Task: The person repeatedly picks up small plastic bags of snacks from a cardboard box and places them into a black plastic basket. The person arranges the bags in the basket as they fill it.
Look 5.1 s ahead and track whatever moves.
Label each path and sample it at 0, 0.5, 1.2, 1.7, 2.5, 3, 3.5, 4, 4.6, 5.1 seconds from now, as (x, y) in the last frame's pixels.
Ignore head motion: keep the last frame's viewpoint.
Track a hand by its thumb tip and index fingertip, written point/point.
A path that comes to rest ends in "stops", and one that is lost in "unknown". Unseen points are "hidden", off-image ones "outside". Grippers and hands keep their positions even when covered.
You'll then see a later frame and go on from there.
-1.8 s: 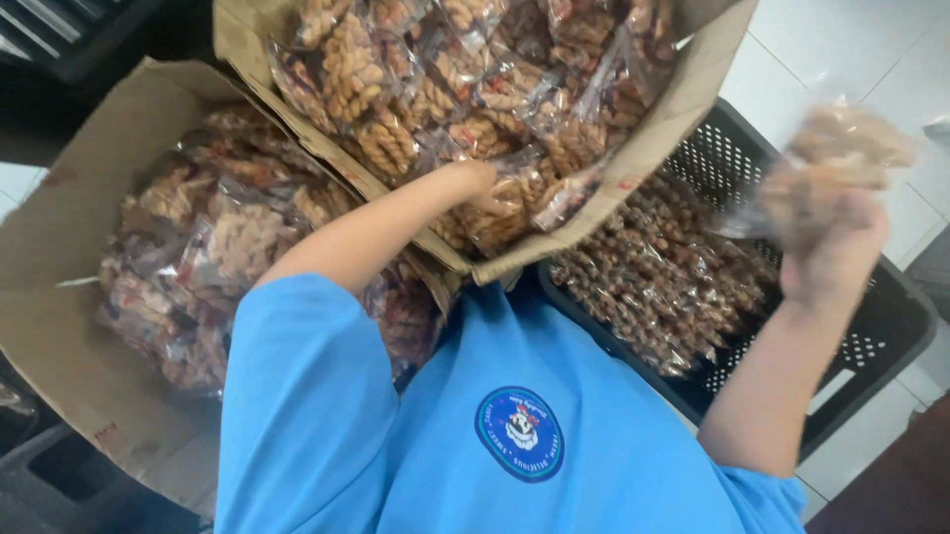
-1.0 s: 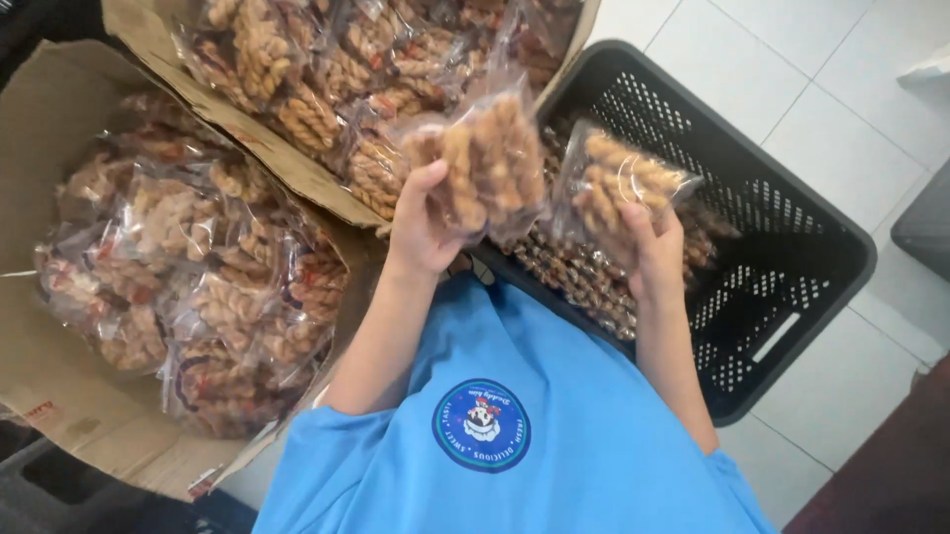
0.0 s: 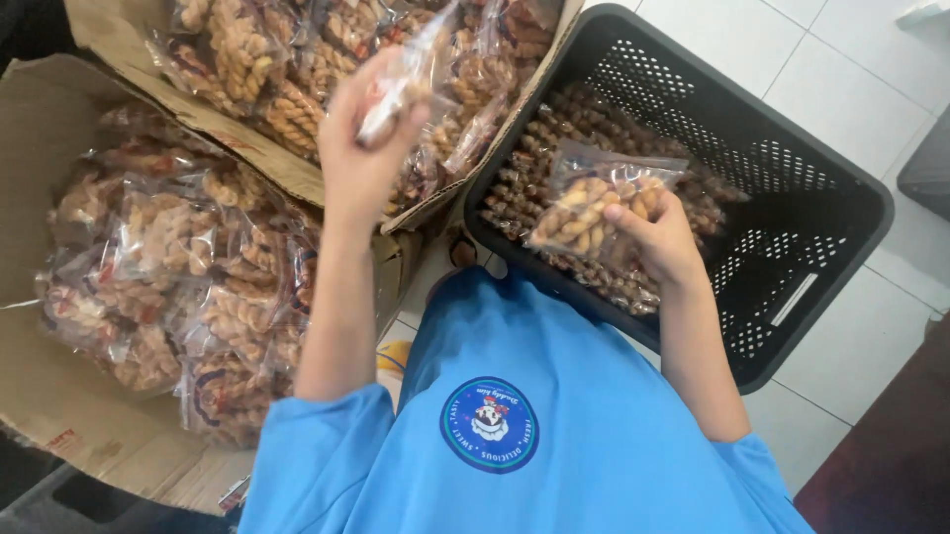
bunch of clear bags of twisted snacks: (601, 205) (588, 219) (598, 195) (516, 93) (417, 79) (434, 140) (486, 74) (616, 114) (695, 177) (684, 180)
clear bag of twisted snacks: (404, 82) (393, 118) (393, 118) (393, 118) hidden hidden hidden hidden hidden hidden
clear bag of golden twisted snacks: hidden hidden hidden (396, 46) (414, 20) (440, 101) (493, 45) (650, 80) (729, 153) (719, 156)
left hand: (426, 116)/(404, 63) (585, 238)/(570, 198) (503, 181)/(502, 148) (386, 90)/(390, 64) (437, 161)/(428, 70) (398, 139)/outside (460, 62)/(464, 17) outside outside outside
right hand: (605, 214)/(603, 188) (578, 223)/(604, 208) (574, 220)/(598, 165) (494, 138)/outside (403, 56)/outside (475, 105)/(453, 53) (457, 99)/(556, 8) (644, 103)/(662, 76) (724, 174)/(741, 153) (718, 182)/(726, 167)

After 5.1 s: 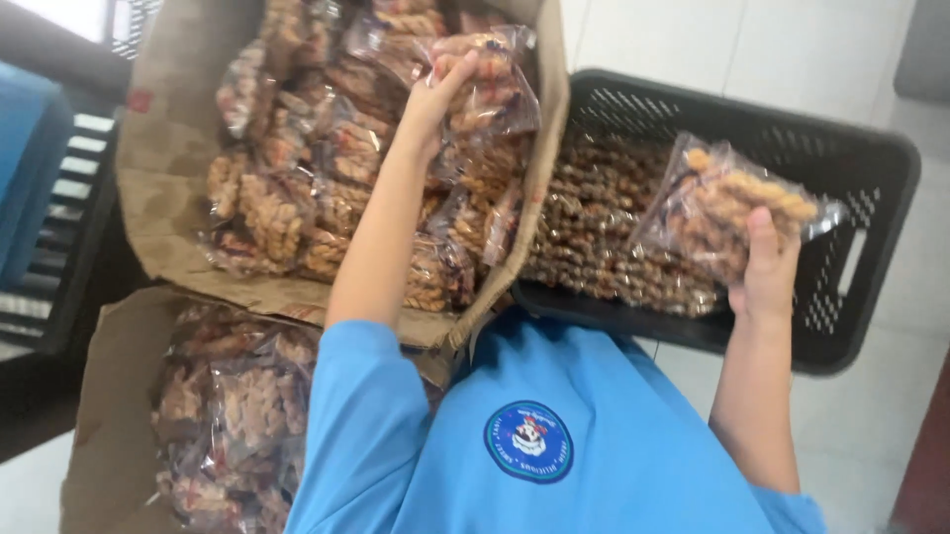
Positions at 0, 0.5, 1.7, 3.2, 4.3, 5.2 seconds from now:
bunch of clear bags of twisted snacks: (723, 215) (777, 237) (807, 202) (783, 170) (775, 180) (775, 180)
clear bag of golden twisted snacks: (750, 185) (807, 210) (813, 197) (792, 169) (784, 181) (784, 181)
clear snack bag with red print: (487, 82) (485, 111) hidden hidden hidden hidden
clear bags of brown twisted snacks: hidden (419, 154) (721, 177) hidden (689, 204) (734, 233)
left hand: (472, 59)/(470, 56) (438, 183)/(413, 162) (733, 195)/(725, 168) (740, 193)/(749, 181) (685, 212)/(664, 218) (752, 211)/(712, 209)
right hand: (761, 213)/(758, 190) (821, 232)/(815, 211) (800, 196)/(828, 197) (766, 171)/(808, 144) (692, 211)/(710, 200) (739, 234)/(757, 213)

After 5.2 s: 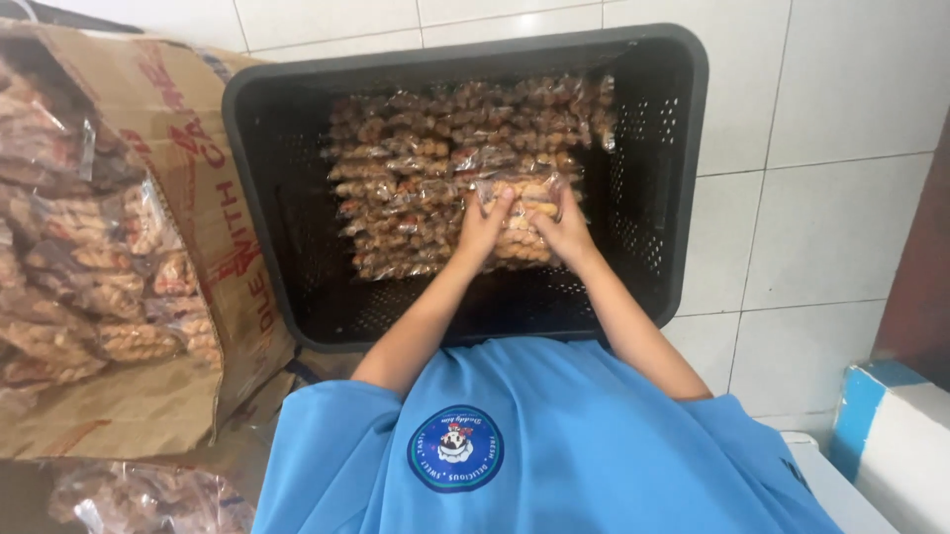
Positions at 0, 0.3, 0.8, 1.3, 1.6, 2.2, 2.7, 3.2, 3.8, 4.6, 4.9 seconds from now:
clear bags of brown twisted snacks: (521, 211) (609, 177) (588, 167) (592, 170) (575, 164) hidden hidden hidden hidden hidden hidden
twisted snack bag with blue and red label: hidden hidden hidden hidden hidden (131, 233) (31, 325) (66, 328) (78, 387) (265, 368) (422, 339)
twisted snack bag with blue and red label: hidden hidden hidden hidden hidden (19, 349) (19, 349) (15, 351) (33, 340) (242, 279) (427, 277)
left hand: (523, 187)/(503, 179) (540, 173)/(550, 174) (558, 224)/(566, 194) (562, 214)/(578, 180) (490, 233)/(495, 196) (147, 263)/(61, 234) (95, 371)/(46, 318) (6, 373)/outside (41, 364)/(10, 368) (186, 406)/(176, 424) (396, 379)/(405, 371)
right hand: (520, 215)/(548, 173) (588, 203)/(636, 157) (579, 181)/(607, 139) (589, 188)/(603, 151) (592, 147)/(583, 154) (417, 219)/(427, 198) outside/(54, 300) (84, 337)/(81, 315) (52, 404)/(75, 343) (305, 343)/(306, 298) (456, 318)/(426, 277)

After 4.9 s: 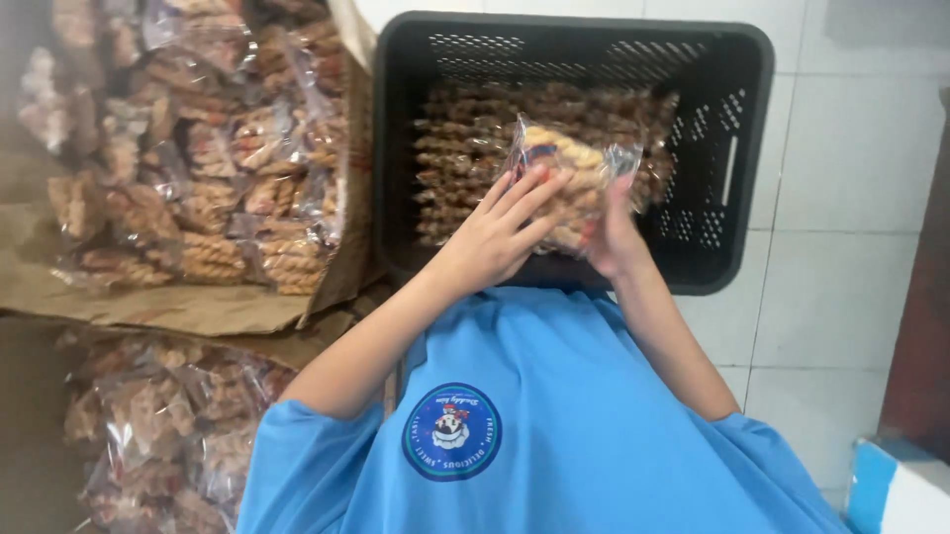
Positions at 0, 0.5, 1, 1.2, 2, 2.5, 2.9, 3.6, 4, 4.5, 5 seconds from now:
twisted snack bag with blue and red label: (572, 200) (587, 218) (542, 256) (547, 231) (651, 234) (651, 230) (638, 224) hidden hidden hidden hidden
twisted snack bag with blue and red label: (572, 160) (563, 178) (537, 236) (550, 218) (653, 230) (653, 229) (640, 223) hidden hidden hidden hidden
clear bag of twisted snacks: hidden hidden hidden hidden hidden hidden hidden hidden (173, 213) (161, 162) (181, 152)
clear bag of twisted snacks: hidden hidden hidden hidden hidden hidden hidden hidden (110, 149) (7, 146) outside
left hand: (544, 234)/(559, 219) (531, 184)/(516, 160) (529, 199)/(545, 220) (521, 197)/(546, 225) (537, 238)/(536, 233) (616, 243)/(619, 242) (621, 245)/(620, 244) (194, 210)/(180, 191) (144, 207)/(135, 197) outside (37, 167)/(30, 167)
right hand: (615, 171)/(565, 166) (618, 201)/(627, 182) (556, 343)/(545, 239) (562, 246)/(572, 206) (647, 203)/(661, 213) (657, 231)/(668, 231) (648, 227)/(655, 228) (554, 178)/(576, 187) (125, 185)/(137, 173) (144, 128)/(162, 133) (180, 153)/(188, 120)

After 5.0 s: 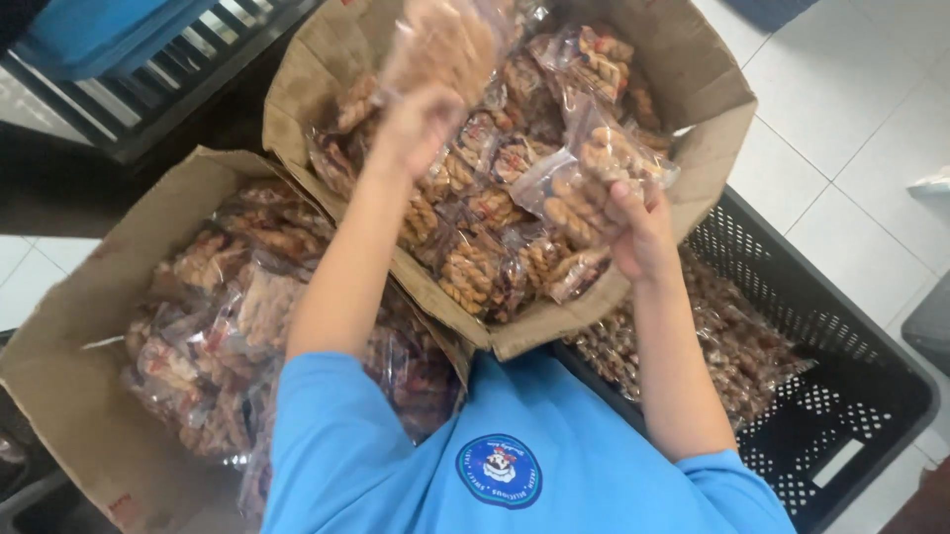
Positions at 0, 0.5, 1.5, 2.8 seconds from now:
clear bag of twisted snacks: (594, 178) (767, 305) (703, 418) (576, 333)
clear bag of twisted snacks: (442, 52) (689, 258) (691, 425) (570, 336)
left hand: (456, 87)/(451, 82) (683, 308)/(668, 255) (701, 416)/(661, 351) (496, 243)/(487, 240)
right hand: (614, 188)/(611, 158) (746, 332)/(811, 305) (669, 435)/(670, 403) (553, 336)/(570, 306)

